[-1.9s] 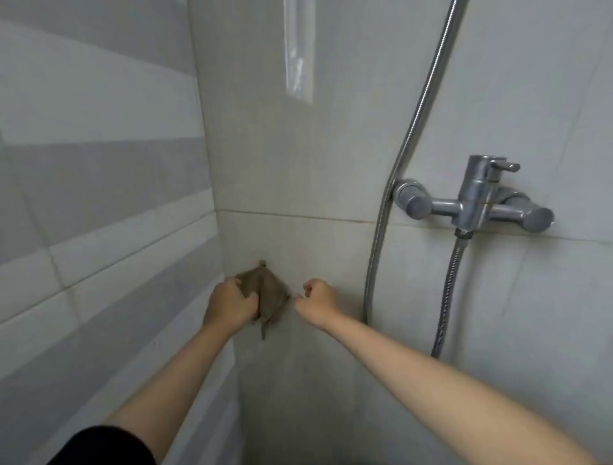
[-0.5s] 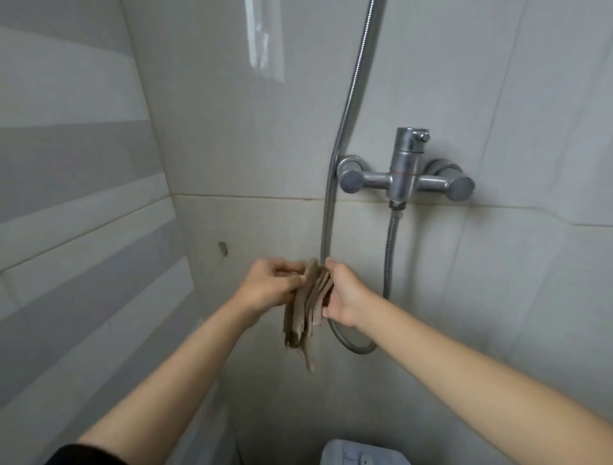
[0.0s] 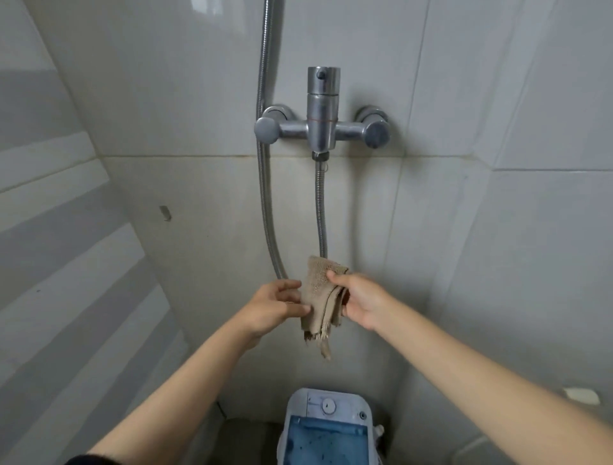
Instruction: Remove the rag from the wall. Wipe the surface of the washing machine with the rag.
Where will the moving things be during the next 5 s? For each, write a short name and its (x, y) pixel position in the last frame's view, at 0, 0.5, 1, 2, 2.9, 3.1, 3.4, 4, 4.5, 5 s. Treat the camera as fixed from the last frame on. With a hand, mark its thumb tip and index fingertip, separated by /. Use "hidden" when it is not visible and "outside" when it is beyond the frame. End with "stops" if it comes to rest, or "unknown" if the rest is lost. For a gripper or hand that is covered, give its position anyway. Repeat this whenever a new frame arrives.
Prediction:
brown rag: (322, 299) (331, 351) (330, 397) (309, 389) (279, 429) (275, 447) outside outside outside (345, 408)
left hand: (307, 312)/(301, 286) (317, 355)/(327, 329) (324, 390)/(327, 384) outside/(279, 412) outside/(287, 430) outside/(288, 434) outside/(283, 429) outside/(285, 432) outside/(289, 436) outside/(290, 435)
right hand: (325, 278)/(318, 276) (337, 345)/(340, 326) (331, 394)/(335, 393) (308, 395)/(312, 389) (289, 425)/(286, 416) (284, 446)/(281, 427) outside/(275, 456) outside outside (356, 414)/(341, 396)

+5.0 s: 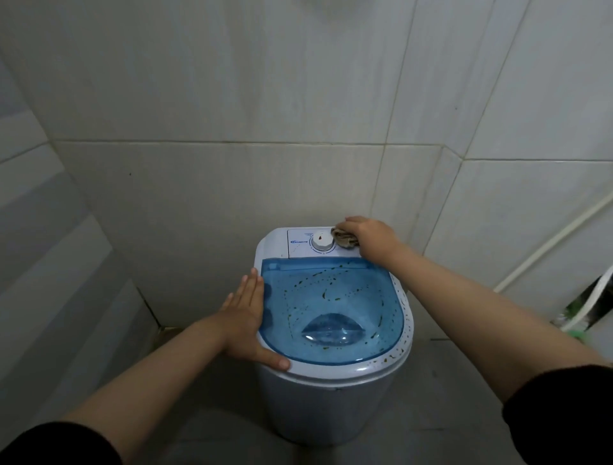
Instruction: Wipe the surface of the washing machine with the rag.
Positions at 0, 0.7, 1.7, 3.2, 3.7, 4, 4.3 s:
brown rag: (346, 237) (373, 263) (384, 338) (314, 247) (282, 231) (273, 244) (271, 266)
right hand: (365, 239)/(337, 224) (390, 266)/(375, 256) (401, 368)/(397, 331) (331, 245)/(323, 241) (293, 224)/(286, 215) (291, 243)/(282, 239) (282, 253)/(276, 249)

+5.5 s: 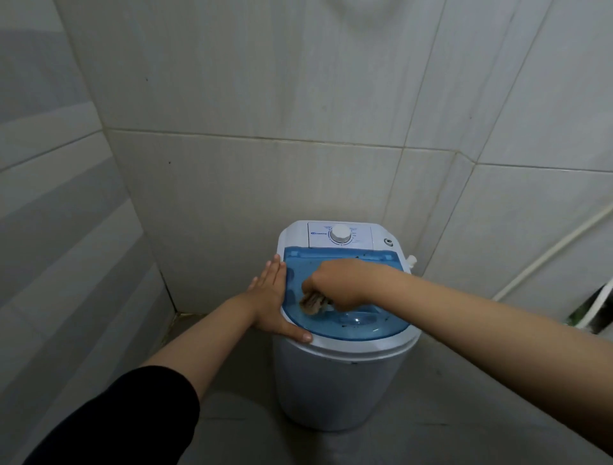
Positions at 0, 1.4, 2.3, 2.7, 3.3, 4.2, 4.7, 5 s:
brown rag: (313, 302) (318, 247) (349, 276) (353, 247) (385, 282) (383, 309) (306, 296) (319, 327)
right hand: (330, 298)/(307, 289) (332, 241)/(325, 240) (366, 276)/(336, 271) (370, 248)/(354, 238) (401, 281)/(370, 276) (402, 318)/(386, 301) (317, 295)/(297, 280) (327, 323)/(307, 317)

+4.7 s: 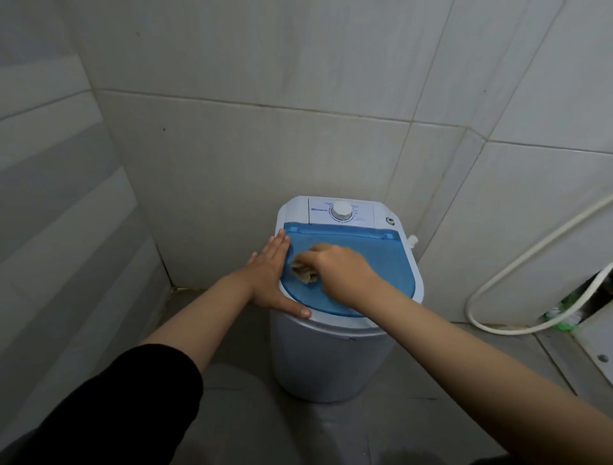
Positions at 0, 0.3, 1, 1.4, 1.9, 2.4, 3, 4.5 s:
brown rag: (306, 272) (318, 304) (366, 275) (335, 273) (348, 273) (347, 257) (339, 277) (351, 279)
right hand: (316, 271)/(296, 256) (326, 300)/(306, 294) (385, 266)/(355, 259) (354, 281)/(325, 276) (373, 276)/(340, 285) (363, 251)/(335, 249) (355, 271)/(328, 271) (367, 266)/(353, 280)

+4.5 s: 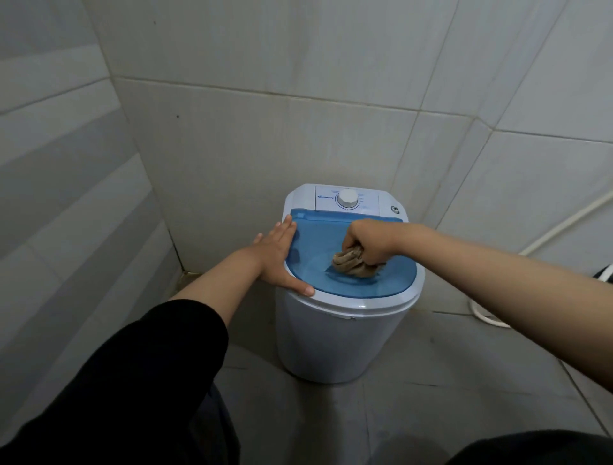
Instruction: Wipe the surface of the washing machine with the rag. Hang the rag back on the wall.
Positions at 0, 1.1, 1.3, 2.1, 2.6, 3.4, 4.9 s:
brown rag: (354, 263) (378, 262) (385, 240) (386, 124) outside hidden outside
left hand: (311, 292)/(295, 221) (312, 293)/(295, 221) (315, 292)/(298, 221) (367, 104)/(370, 101) outside unknown
right hand: (370, 251)/(356, 264) (397, 259)/(376, 260) (398, 235)/(379, 235) (408, 100)/(378, 127) outside unknown

